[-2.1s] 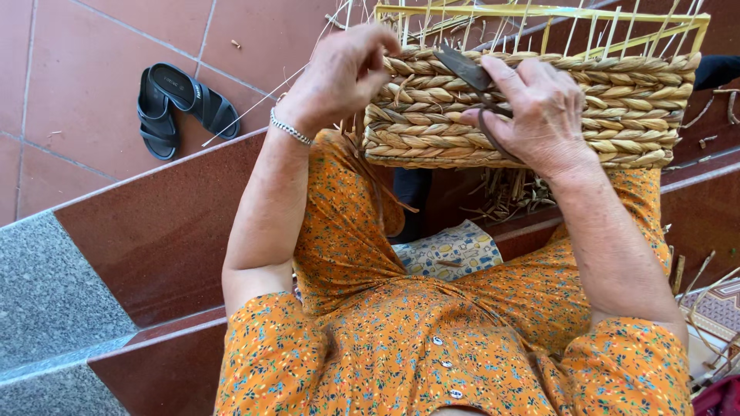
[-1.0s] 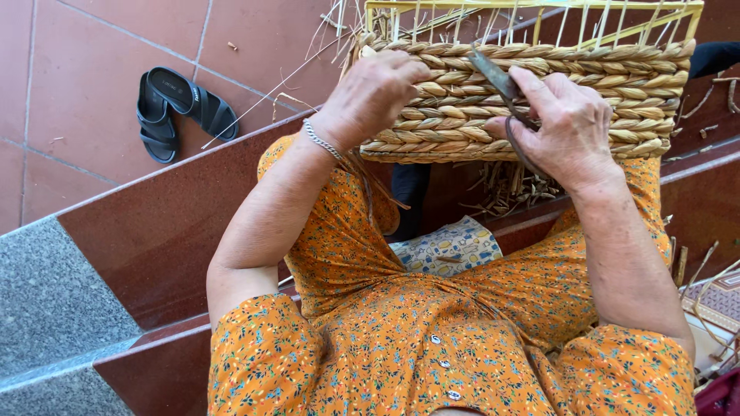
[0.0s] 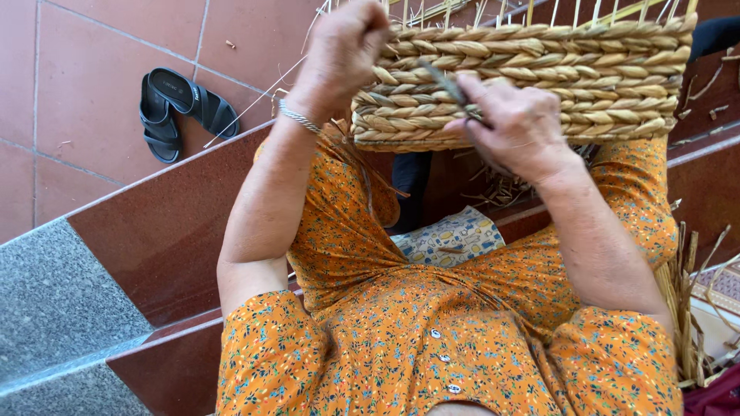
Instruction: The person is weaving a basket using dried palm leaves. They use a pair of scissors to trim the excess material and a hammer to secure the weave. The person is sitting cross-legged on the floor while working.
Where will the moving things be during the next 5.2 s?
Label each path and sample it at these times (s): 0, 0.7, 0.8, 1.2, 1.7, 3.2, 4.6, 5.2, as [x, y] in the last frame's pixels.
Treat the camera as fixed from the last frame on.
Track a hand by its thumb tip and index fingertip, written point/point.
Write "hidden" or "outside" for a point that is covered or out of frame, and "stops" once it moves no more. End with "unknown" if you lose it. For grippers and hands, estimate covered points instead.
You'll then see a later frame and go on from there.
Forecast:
woven rectangular basket: [523, 74] [474, 100] [472, 94] [461, 86] [448, 101] [448, 101] [448, 93] [468, 104]
large dark metal scissors: [466, 106] [649, 142] [637, 147] [601, 137] [620, 174] [561, 172] [642, 180] [657, 142]
left hand: [381, 31]/[379, 36] [350, 88]/[348, 74] [378, 116]/[381, 100] [414, 141]/[415, 80] [459, 190]/[460, 179] [479, 160]/[475, 165] [308, 67]/[272, 47] [335, 84]/[317, 55]
right hand: [448, 127]/[467, 80] [657, 116]/[673, 101] [649, 118]/[666, 103] [608, 110]/[618, 92] [612, 185]/[596, 145] [530, 182]/[541, 187] [599, 158]/[585, 155] [653, 115]/[650, 105]

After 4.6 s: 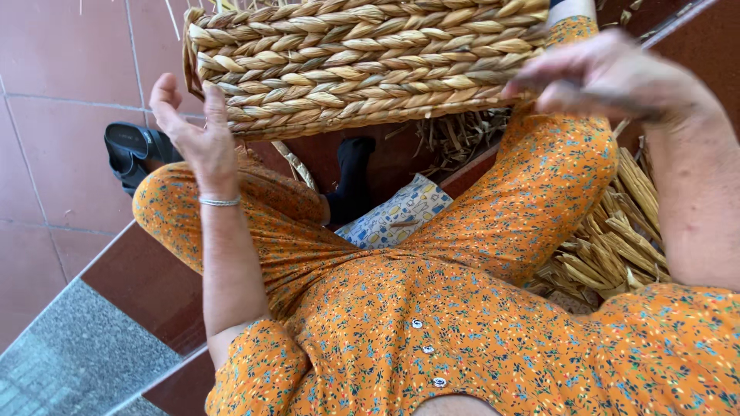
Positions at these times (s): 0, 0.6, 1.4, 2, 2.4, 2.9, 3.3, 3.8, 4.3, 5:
woven rectangular basket: [368, 65] [381, 70] [488, 159] [468, 159] [475, 185] [519, 151] [523, 152] [480, 148] [499, 162] [464, 147]
large dark metal scissors: [590, 95] [605, 44] [671, 313] [698, 258] [737, 313] outside [694, 288] [707, 316] [591, 270] [570, 270]
left hand: [212, 85]/[171, 76] [238, 94]/[218, 70] [306, 221]/[266, 171] [225, 127]/[244, 108] [242, 184]/[251, 90] [314, 142]/[296, 31] [332, 134]/[346, 46] [328, 131]/[345, 69] [484, 192]/[503, 183] [516, 218]/[519, 213]
right hand: [530, 85]/[523, 86] [585, 15]/[588, 4] [672, 326]/[688, 276] [714, 276]/[676, 226] [723, 302]/[736, 263] outside [660, 271]/[701, 247] outside/[735, 276] [564, 284]/[603, 253] [536, 290]/[585, 261]

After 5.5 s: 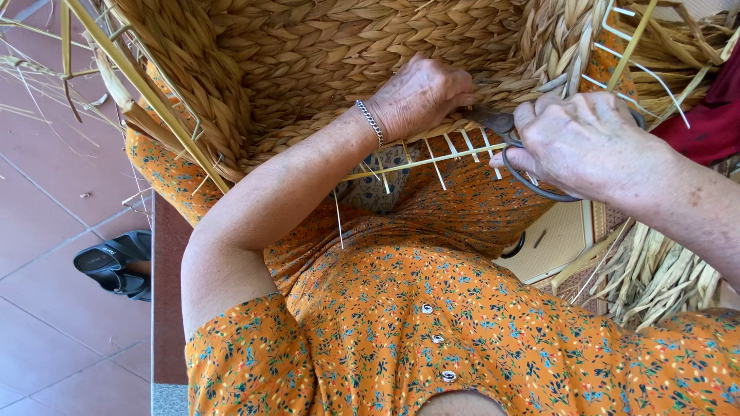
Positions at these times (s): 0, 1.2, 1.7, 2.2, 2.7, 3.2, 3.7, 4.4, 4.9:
woven rectangular basket: [361, 67] [362, 72] [363, 69] [380, 71] [380, 71] [376, 60] [376, 55] [379, 47] [378, 54]
large dark metal scissors: [520, 129] [510, 132] [505, 130] [521, 116] [443, 83] [374, 102] [365, 102] [367, 107] [348, 102]
left hand: [471, 101]/[458, 97] [459, 96]/[456, 94] [455, 96]/[451, 93] [409, 27]/[406, 34] [315, 67]/[325, 71] [298, 102]/[299, 97] [297, 100]/[293, 79] [289, 99]/[290, 80] [284, 97]/[282, 82]
right hand: [503, 155]/[538, 124] [498, 155]/[536, 126] [491, 159]/[532, 120] [512, 145]/[524, 114] [430, 116]/[443, 58] [362, 136]/[364, 87] [361, 130]/[360, 93] [351, 122]/[367, 106] [333, 132]/[329, 95]

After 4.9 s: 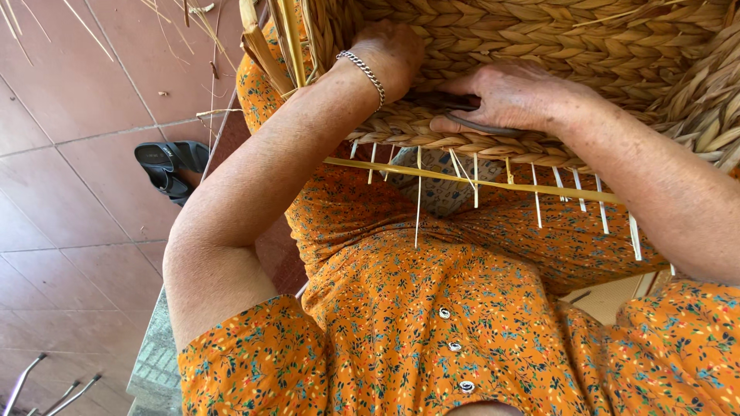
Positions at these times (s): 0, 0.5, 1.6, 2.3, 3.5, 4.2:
woven rectangular basket: [509, 67] [507, 66] [504, 68] [486, 66] [474, 58] [474, 61]
large dark metal scissors: [460, 109] [447, 117] [477, 73] [420, 120] [399, 122] [398, 121]
left hand: [390, 77]/[393, 61] [395, 82]/[403, 57] [188, 26]/outside [259, 78]/[219, 33] [314, 129]/[264, 80] [317, 133]/[273, 84]
right hand: [435, 134]/[440, 92] [424, 130]/[437, 112] [443, 84]/[454, 81] [410, 138]/[413, 116] [394, 144]/[392, 115] [391, 145]/[388, 96]

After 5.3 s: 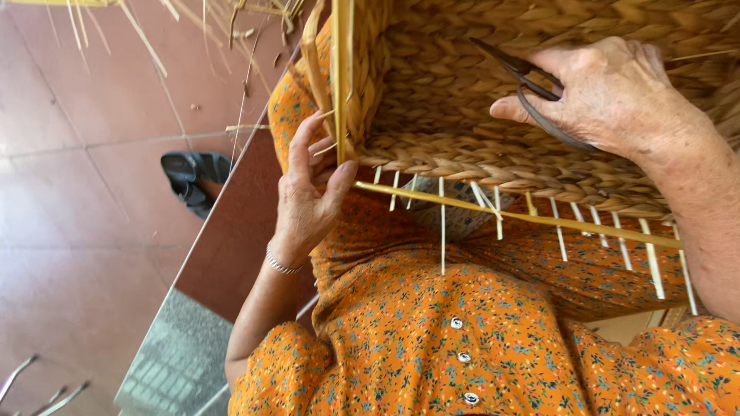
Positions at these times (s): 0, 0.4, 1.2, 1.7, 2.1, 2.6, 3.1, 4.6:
woven rectangular basket: [532, 98] [614, 32] stops
large dark metal scissors: [526, 83] outside outside outside outside outside outside outside
left hand: [352, 162]/[319, 108] [445, 112]/[441, 51] outside outside outside outside outside outside
right hand: [502, 118]/[525, 62] outside outside outside [597, 14]/outside outside outside outside

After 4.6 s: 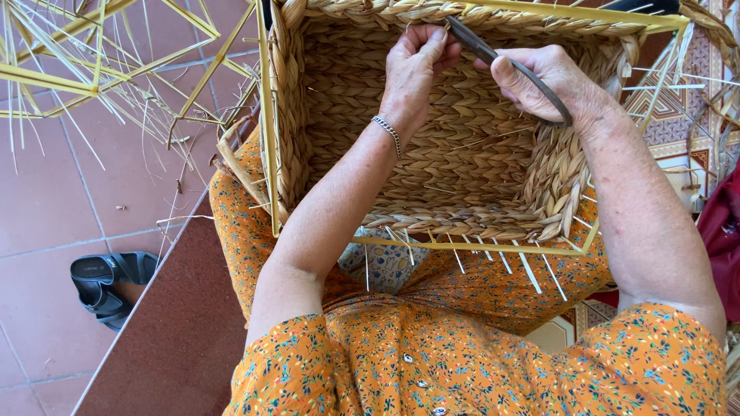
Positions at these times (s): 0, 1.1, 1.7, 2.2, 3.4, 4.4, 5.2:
large dark metal scissors: [499, 62] [500, 63] [487, 70] [471, 61] [459, 61] [504, 75] [520, 84]
left hand: [439, 30]/[443, 35] [439, 31]/[443, 35] [403, 27]/[406, 41] [407, 40]/[407, 47] [405, 44]/[405, 49] [435, 53]/[438, 57] [436, 62]/[438, 57]
right hand: [495, 69]/[479, 72] [494, 70]/[478, 69] [483, 80]/[464, 71] [457, 65]/[463, 80] [440, 72]/[463, 82] [492, 83]/[501, 87] [498, 91]/[509, 79]

